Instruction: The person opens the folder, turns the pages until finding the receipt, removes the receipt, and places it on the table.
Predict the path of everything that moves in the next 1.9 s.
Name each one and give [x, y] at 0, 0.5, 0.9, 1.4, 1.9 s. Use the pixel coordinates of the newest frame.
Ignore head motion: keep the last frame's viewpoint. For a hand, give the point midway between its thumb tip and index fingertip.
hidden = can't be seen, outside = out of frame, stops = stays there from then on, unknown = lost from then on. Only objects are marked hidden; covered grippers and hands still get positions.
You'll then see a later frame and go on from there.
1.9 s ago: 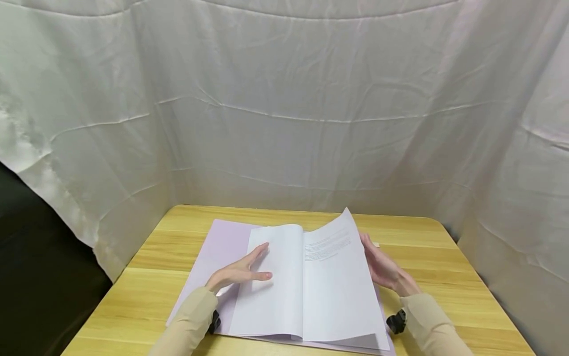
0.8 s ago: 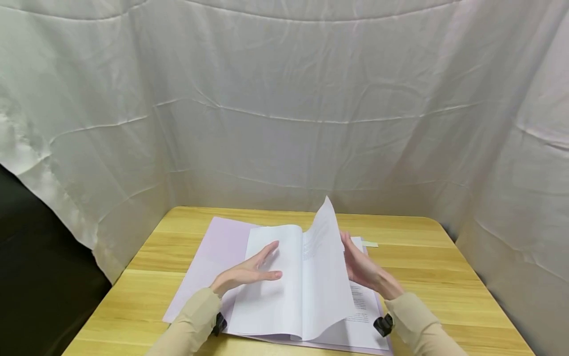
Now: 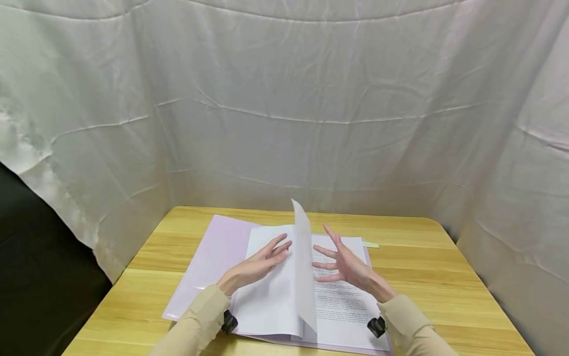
white printed page: [304, 271] [289, 270] [283, 273] [275, 279] [268, 282]
left hand: [288, 244] [287, 243] [277, 248] [264, 253] [256, 255]
right hand: [331, 230] [323, 236] [325, 245] [336, 252] [341, 259]

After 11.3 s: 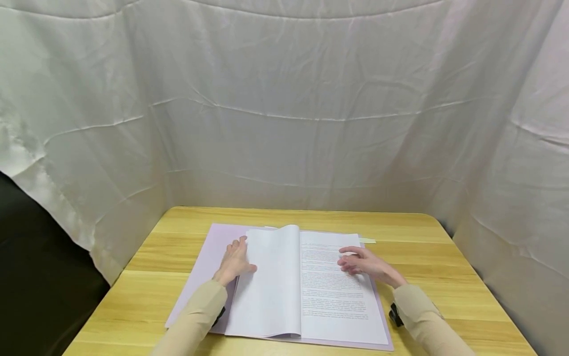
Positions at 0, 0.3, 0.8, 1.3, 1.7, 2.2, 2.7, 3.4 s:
left hand: [253, 253] [259, 258] [272, 261] [273, 267] [273, 268] unknown
right hand: [343, 255] [342, 249] [346, 239] [345, 235] [351, 230] [352, 230] [354, 229] [349, 222]

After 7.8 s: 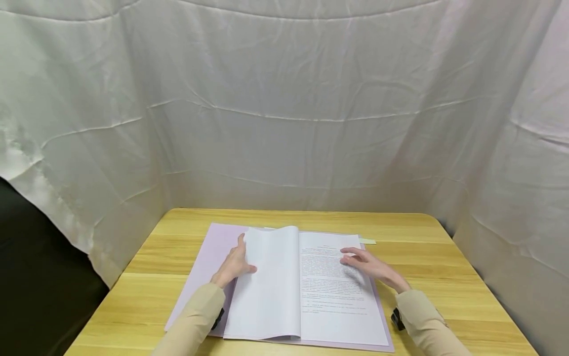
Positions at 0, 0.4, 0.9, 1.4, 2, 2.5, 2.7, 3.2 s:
left hand: [250, 251] [253, 251] [262, 259] [270, 257] [272, 262] unknown
right hand: [344, 256] [344, 258] [344, 249] [348, 239] [348, 233] [352, 232] stops

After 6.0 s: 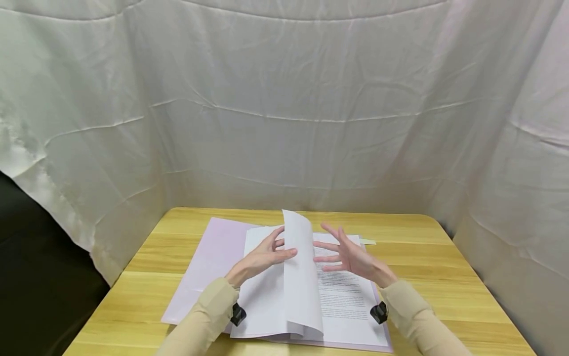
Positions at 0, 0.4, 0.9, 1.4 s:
white printed page: [301, 272] [298, 271] [290, 274] [282, 278]
left hand: [292, 238] [284, 242] [275, 246] [265, 248]
right hand: [331, 226] [328, 235] [331, 245] [338, 247]

